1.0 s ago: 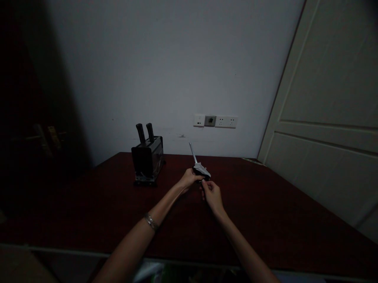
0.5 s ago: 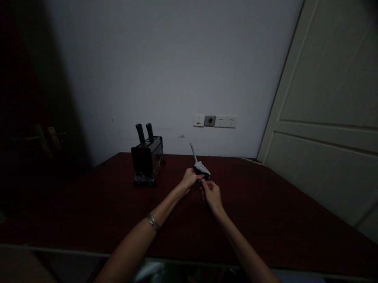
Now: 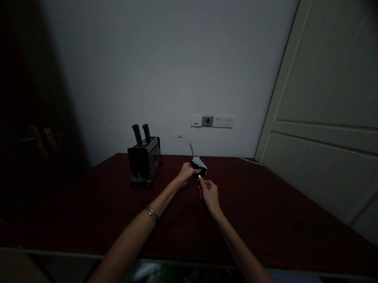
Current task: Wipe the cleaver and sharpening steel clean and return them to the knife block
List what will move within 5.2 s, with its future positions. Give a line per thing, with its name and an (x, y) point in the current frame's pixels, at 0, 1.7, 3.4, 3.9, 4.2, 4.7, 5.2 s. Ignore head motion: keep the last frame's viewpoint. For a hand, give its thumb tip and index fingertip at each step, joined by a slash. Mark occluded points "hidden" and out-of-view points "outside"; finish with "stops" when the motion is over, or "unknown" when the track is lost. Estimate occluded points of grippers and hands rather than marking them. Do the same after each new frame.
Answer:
sharpening steel with black handle: (197, 168) (204, 173) (199, 174) (196, 174) (198, 171) (196, 172) (196, 165)
black and white wiping cloth: (199, 166) (187, 156) (194, 151) (190, 158) (188, 162) (185, 170) (180, 166)
left hand: (202, 171)/(201, 167) (188, 153)/(189, 154) (193, 146)/(193, 149) unknown
right hand: (200, 178)/(200, 184) (206, 174)/(204, 183) (200, 178)/(200, 186) (199, 179)/(199, 187) (201, 178)/(199, 186) (200, 178)/(199, 186) (193, 178)/(196, 174)

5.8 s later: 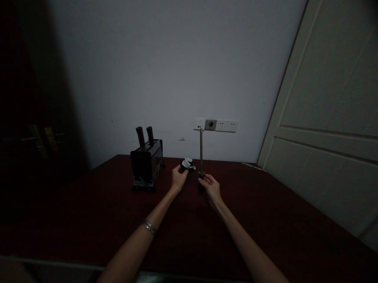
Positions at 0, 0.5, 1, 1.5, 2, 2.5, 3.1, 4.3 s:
black and white wiping cloth: (187, 165) (206, 177) (200, 173) (197, 171) (193, 172) (193, 172) (194, 172) (191, 169)
left hand: (189, 170)/(188, 165) (199, 180)/(207, 173) (194, 178)/(200, 173) (194, 175)/(197, 168) (189, 174)/(192, 169) unknown

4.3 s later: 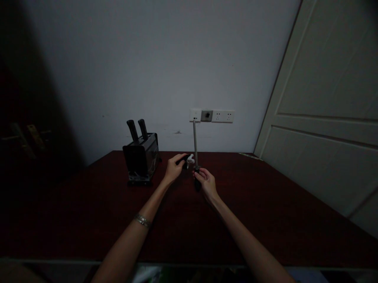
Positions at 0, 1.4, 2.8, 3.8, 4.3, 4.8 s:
sharpening steel with black handle: (196, 158) (196, 158) (204, 158) (198, 157) (201, 157) (197, 159)
left hand: (185, 161)/(189, 156) (187, 166)/(193, 162) (189, 164)/(191, 156) (190, 166)/(192, 159) (185, 168)/(186, 161) (187, 163)/(187, 157)

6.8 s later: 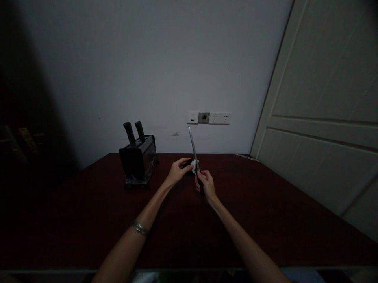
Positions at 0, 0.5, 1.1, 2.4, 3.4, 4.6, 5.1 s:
black and white wiping cloth: (191, 166) (193, 169) (188, 170) (186, 164) (186, 167) (184, 168) (187, 187)
left hand: (192, 166)/(191, 160) (193, 169)/(197, 165) (190, 167)/(191, 165) (188, 166)/(189, 161) (188, 164)/(189, 161) (186, 170)/(188, 165) (193, 186)/(196, 178)

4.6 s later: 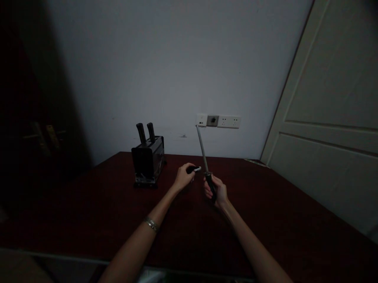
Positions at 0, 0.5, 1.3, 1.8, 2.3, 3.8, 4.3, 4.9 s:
sharpening steel with black handle: (206, 164) (209, 162) (206, 163) (204, 163) (199, 140) (178, 121) (164, 80) (158, 85)
black and white wiping cloth: (193, 170) (195, 189) hidden hidden (192, 189) stops
left hand: (194, 172)/(196, 168) (201, 189)/(204, 181) (201, 193)/(210, 189) (206, 190)/(215, 188) (198, 131)/(197, 123) (115, 87)/(120, 84) (123, 162)/(125, 163) (128, 175)/(128, 172)
right hand: (210, 175)/(206, 180) (213, 172)/(208, 176) (208, 172)/(205, 174) (208, 172)/(203, 176) (220, 161)/(214, 169) (176, 94)/(179, 100) (160, 49)/(167, 54) (154, 64)/(158, 65)

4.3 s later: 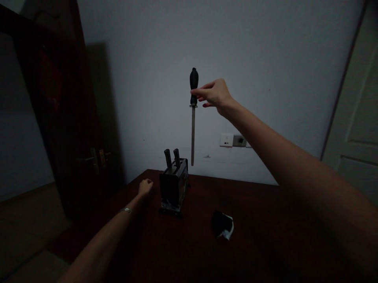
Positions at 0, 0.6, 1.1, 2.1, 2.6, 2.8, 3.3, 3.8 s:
sharpening steel with black handle: (193, 116) (185, 115) (177, 122) (172, 136) (171, 137) (172, 138) (172, 143) (172, 150)
left hand: (152, 183)/(153, 183) (155, 195)/(155, 191) stops
right hand: (191, 93)/(196, 95) (182, 98)/(186, 99) (175, 107)/(178, 108) (168, 122)/(171, 122) (169, 123)/(171, 124) (169, 125)/(171, 125) (170, 130)/(172, 130) (170, 139)/(173, 140)

